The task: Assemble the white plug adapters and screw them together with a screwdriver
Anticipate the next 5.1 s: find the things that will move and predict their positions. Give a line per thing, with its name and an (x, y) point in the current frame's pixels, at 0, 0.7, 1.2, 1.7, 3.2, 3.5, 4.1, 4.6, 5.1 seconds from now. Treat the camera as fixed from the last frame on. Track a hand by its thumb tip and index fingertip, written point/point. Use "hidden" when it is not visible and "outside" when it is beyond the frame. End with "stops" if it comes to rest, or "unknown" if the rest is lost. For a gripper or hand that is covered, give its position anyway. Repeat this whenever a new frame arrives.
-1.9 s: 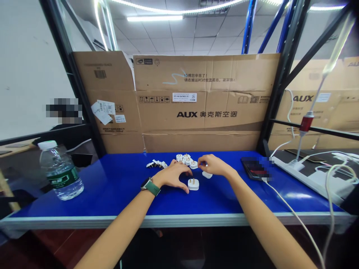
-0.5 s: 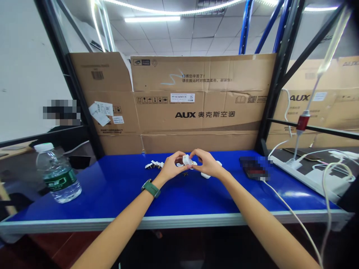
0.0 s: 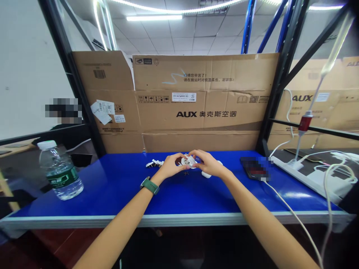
white plug adapter: (186, 161) (176, 163) (169, 166) hidden (168, 166) stops
white plug adapter: hidden hidden (181, 162) (180, 162) (195, 183) stops
white plug cover: (192, 161) (196, 175) (201, 170) (202, 172) hidden hidden hidden hidden hidden
left hand: (190, 168)/(188, 161) (182, 164)/(178, 161) (173, 166)/(169, 165) (178, 166)/(183, 160) (197, 191)/(198, 181) (195, 189)/(198, 181) stops
right hand: (194, 166)/(189, 158) (195, 171)/(192, 169) (200, 174)/(196, 170) (198, 162)/(196, 163) (197, 150)/(201, 162) stops

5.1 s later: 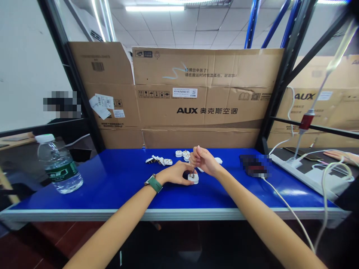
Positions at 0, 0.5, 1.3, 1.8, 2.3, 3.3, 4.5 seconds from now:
right hand: (197, 146)/(200, 158) (195, 150)/(195, 161) (192, 154)/(185, 153) (194, 152)/(192, 157) (193, 152)/(194, 153) (192, 153)/(190, 155) (190, 155)/(187, 152)

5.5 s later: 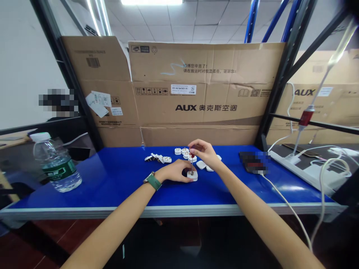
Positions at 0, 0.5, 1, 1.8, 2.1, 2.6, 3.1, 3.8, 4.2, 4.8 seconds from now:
small red screwdriver: (192, 159) (191, 159) (191, 160) (192, 154) (197, 150) (200, 147) (199, 148) (201, 150) stops
left hand: (193, 181)/(197, 174) (193, 181)/(196, 174) (192, 181)/(196, 175) (193, 181)/(197, 174) (195, 180)/(197, 169) (186, 164)/(186, 165) (187, 165)/(189, 166) (182, 166)/(192, 171) (189, 172)/(193, 170) (188, 167)/(189, 168)
right hand: (190, 151)/(189, 148) (189, 153)/(188, 147) (189, 155)/(188, 151) (193, 150)/(191, 143) (197, 143)/(197, 138) (200, 139)/(201, 136) (199, 140)/(199, 137) stops

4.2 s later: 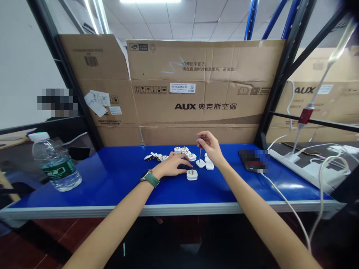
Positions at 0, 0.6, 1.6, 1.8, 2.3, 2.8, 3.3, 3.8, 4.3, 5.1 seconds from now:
white plug adapter: (192, 175) (192, 175) (187, 151) (188, 151) (185, 157) (179, 156) (172, 159) hidden hidden hidden
white plug cover: hidden hidden hidden hidden hidden (191, 156) (196, 164) stops
left hand: (189, 171)/(193, 168) (187, 166)/(188, 166) (189, 156)/(190, 147) (190, 156)/(189, 147) (190, 164)/(185, 156) (183, 160)/(182, 157) (175, 161)/(173, 160) (172, 159)/(173, 156) (176, 153)/(177, 153) (191, 179)/(192, 169)
right hand: (199, 139)/(198, 136) (198, 140)/(198, 136) (190, 156)/(190, 152) (189, 155)/(191, 152) (188, 161)/(188, 156) (190, 159)/(188, 153) (194, 167)/(193, 163) (193, 157)/(190, 153) (193, 153)/(189, 153) (197, 141)/(198, 147)

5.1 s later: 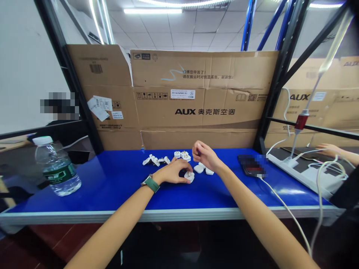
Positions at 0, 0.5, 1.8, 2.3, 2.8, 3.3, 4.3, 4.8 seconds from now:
small red screwdriver: (196, 154) (191, 164) stops
right hand: (197, 146)/(198, 152) (192, 150)/(194, 156) (189, 152)/(189, 157) (188, 157)/(189, 157) (191, 151)/(187, 153) (189, 156)/(184, 149) stops

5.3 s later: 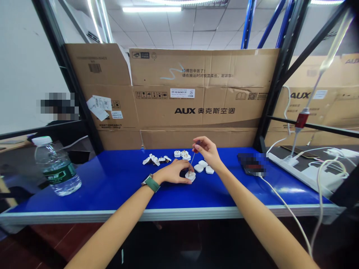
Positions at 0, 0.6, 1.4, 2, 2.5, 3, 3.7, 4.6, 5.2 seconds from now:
white plug adapter: (190, 176) (190, 177) (190, 176) (184, 159) (180, 154) (181, 155) (185, 154) (186, 157) (185, 157)
left hand: (193, 184)/(194, 173) (187, 165)/(187, 166) (193, 182)/(195, 171) (187, 166)/(186, 158) (184, 158)/(181, 152) (185, 159)/(182, 152) (189, 159)/(185, 151) (190, 165)/(188, 155) (190, 163)/(187, 154)
right hand: (195, 146)/(194, 141) (197, 143)/(198, 140) (199, 149)/(194, 150) (200, 164)/(195, 166) (194, 173)/(192, 173) (187, 171)/(187, 171) (189, 153)/(190, 158) (186, 158)/(188, 155) (187, 155)/(189, 154)

